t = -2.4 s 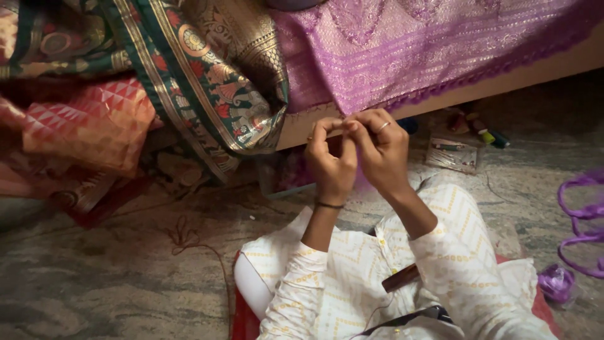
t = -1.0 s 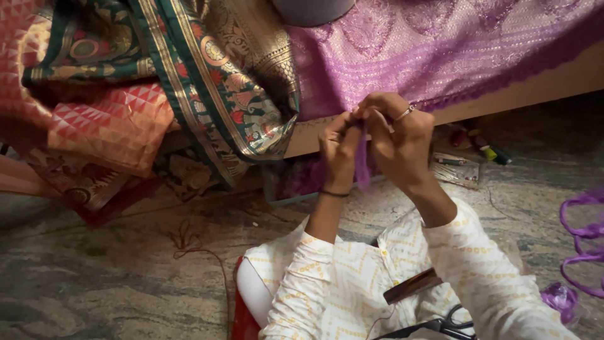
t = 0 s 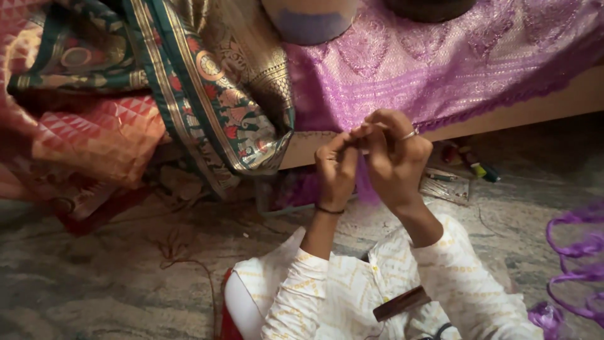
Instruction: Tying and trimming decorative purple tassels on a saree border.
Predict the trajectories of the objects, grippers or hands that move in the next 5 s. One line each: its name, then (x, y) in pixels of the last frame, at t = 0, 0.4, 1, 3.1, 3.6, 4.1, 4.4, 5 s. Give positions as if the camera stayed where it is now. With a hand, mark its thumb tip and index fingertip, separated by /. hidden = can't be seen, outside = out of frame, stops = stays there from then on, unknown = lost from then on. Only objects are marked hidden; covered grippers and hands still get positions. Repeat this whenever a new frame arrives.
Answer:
purple tassel thread bundle: (364, 178) (365, 185) (360, 180) (376, 81) (379, 84) (404, 107) (366, 185) (351, 164)
purple saree: (434, 64) (435, 65) (431, 69) (413, 88) (418, 88) (415, 84) (433, 81) (421, 84)
left hand: (355, 148)/(367, 135) (354, 148)/(363, 140) (356, 137)/(365, 136) (359, 136)/(370, 143) (358, 142)/(370, 146) (369, 147)/(362, 131) (353, 154)/(346, 156) (351, 164)/(340, 167)
right hand: (374, 122)/(371, 115) (375, 122)/(369, 117) (365, 131)/(359, 125) unknown

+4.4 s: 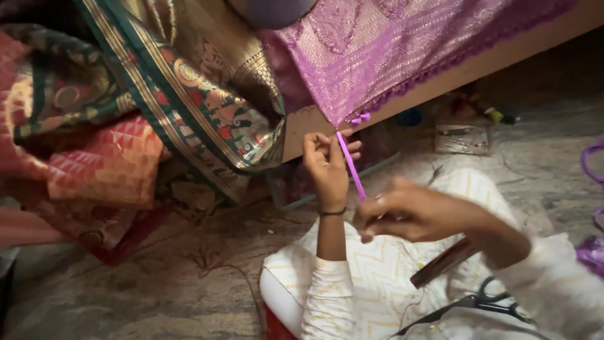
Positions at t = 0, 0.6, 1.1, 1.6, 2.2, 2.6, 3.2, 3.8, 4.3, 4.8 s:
purple tassel thread bundle: (351, 167) (337, 146) (349, 135) (366, 160) (357, 135) (351, 155) (347, 144) (353, 131) (363, 136) (349, 158)
brown comb: (445, 262) (445, 262) (445, 262) (445, 262) (445, 262) (445, 262) (445, 262) (445, 262) (445, 262) (441, 233)
purple saree: (401, 38) (391, 43) (392, 41) (398, 42) (391, 43) (387, 38) (401, 41) (378, 52) (376, 56) (386, 52)
left hand: (334, 136)/(328, 140) (338, 146)/(328, 152) (332, 126)/(344, 127) (340, 128)/(350, 127) (330, 141)/(333, 139) (336, 136)/(342, 131) (339, 136)/(345, 132) (341, 122)/(352, 121) (343, 124)/(353, 121) (338, 122)/(351, 122)
right hand: (369, 230)/(367, 229) (339, 129)/(330, 137) (353, 143)/(343, 150) (377, 154)/(360, 167) (384, 137)/(378, 152) (361, 175)/(359, 186) (343, 126)/(337, 128) (354, 136)/(349, 142) (395, 173)/(390, 169) (423, 231)/(409, 231)

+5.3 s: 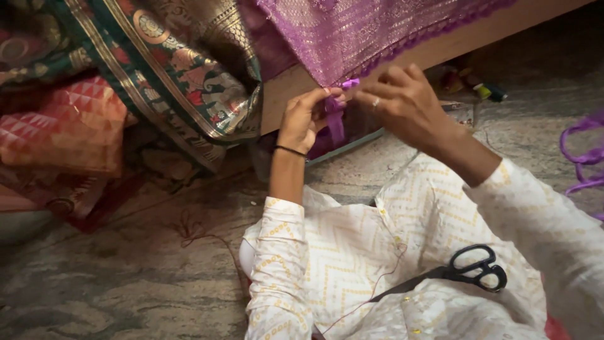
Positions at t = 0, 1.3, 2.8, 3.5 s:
brown comb: (376, 79) (410, 112) (391, 225) (391, 225)
purple saree: (368, 21) (362, 23) outside outside
left hand: (322, 91)/(335, 91) (327, 96)/(336, 97) (324, 102)/(331, 108) (330, 104)/(333, 104)
right hand: (370, 103)/(356, 91) (364, 112)/(353, 111) (332, 110)/(323, 115) (363, 94)/(355, 82)

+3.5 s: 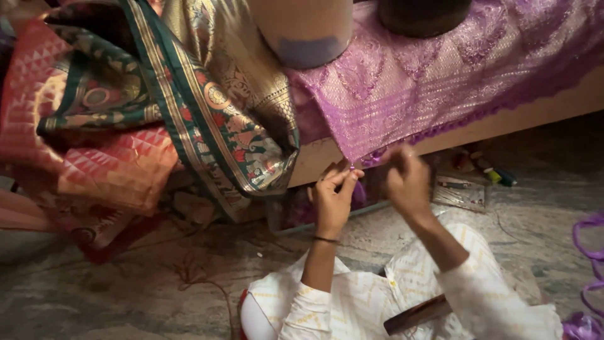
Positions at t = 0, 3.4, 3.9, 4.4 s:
right hand: (387, 169)/(380, 157) (499, 295)/(480, 289) unknown

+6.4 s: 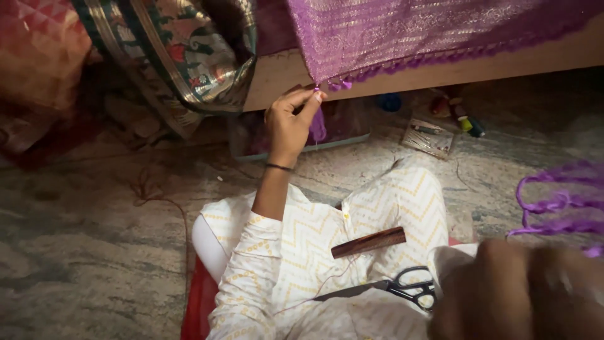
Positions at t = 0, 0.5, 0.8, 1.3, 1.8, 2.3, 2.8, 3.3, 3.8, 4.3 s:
purple tassel thread bundle: (318, 121) (323, 130) (315, 124) (305, 112) (307, 126) (308, 116) (308, 117) (296, 115) (303, 101) (309, 105)
purple saree: (429, 28) (430, 16) (424, 13) (426, 7) outside outside (410, 29) (394, 49) (409, 50) (400, 33)
left hand: (319, 95)/(321, 93) (320, 106)/(330, 105) (318, 100)/(322, 101) (311, 99)/(308, 97) (304, 104)/(309, 106) (306, 99)/(302, 98) (306, 100)/(308, 98) (307, 98)/(304, 97) (305, 100)/(305, 95) (311, 102)/(313, 101)
right hand: (509, 298)/(507, 301) (332, 105)/(331, 98) (336, 93)/(331, 91) (283, 85)/(299, 78) (316, 109)/(311, 98) (312, 92)/(303, 85) (317, 94)/(310, 89) (335, 104)/(324, 97) (303, 85)/(299, 85) (325, 106)/(320, 95)

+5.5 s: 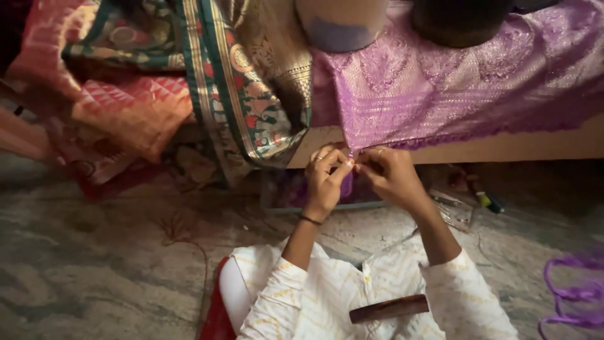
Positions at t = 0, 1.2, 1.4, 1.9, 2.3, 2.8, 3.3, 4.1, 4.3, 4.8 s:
purple tassel thread bundle: (347, 181) (357, 184) (353, 184) (354, 183) (354, 190) (349, 180) (351, 180) (355, 177) (357, 174) (360, 179)
purple saree: (448, 87) (467, 86) (460, 82) (443, 90) (437, 91) (432, 91) (432, 88) (433, 89) (434, 87) (448, 86)
left hand: (352, 161)/(345, 167) (354, 167)/(356, 160) (350, 160)/(348, 160) (351, 163)/(350, 161) (352, 163)/(349, 160) (345, 154)/(343, 155) (355, 156)/(357, 155) (352, 150)/(348, 146) (354, 152)/(349, 147) (350, 148)/(350, 149)
right hand: (359, 164)/(361, 158) (365, 162)/(363, 161) (365, 162)/(362, 161) (362, 162)/(363, 159) (357, 166)/(358, 157) (366, 164)/(365, 163) (363, 165)/(363, 166) (361, 150)/(359, 144) (361, 149)/(359, 144) (357, 158)/(357, 149)

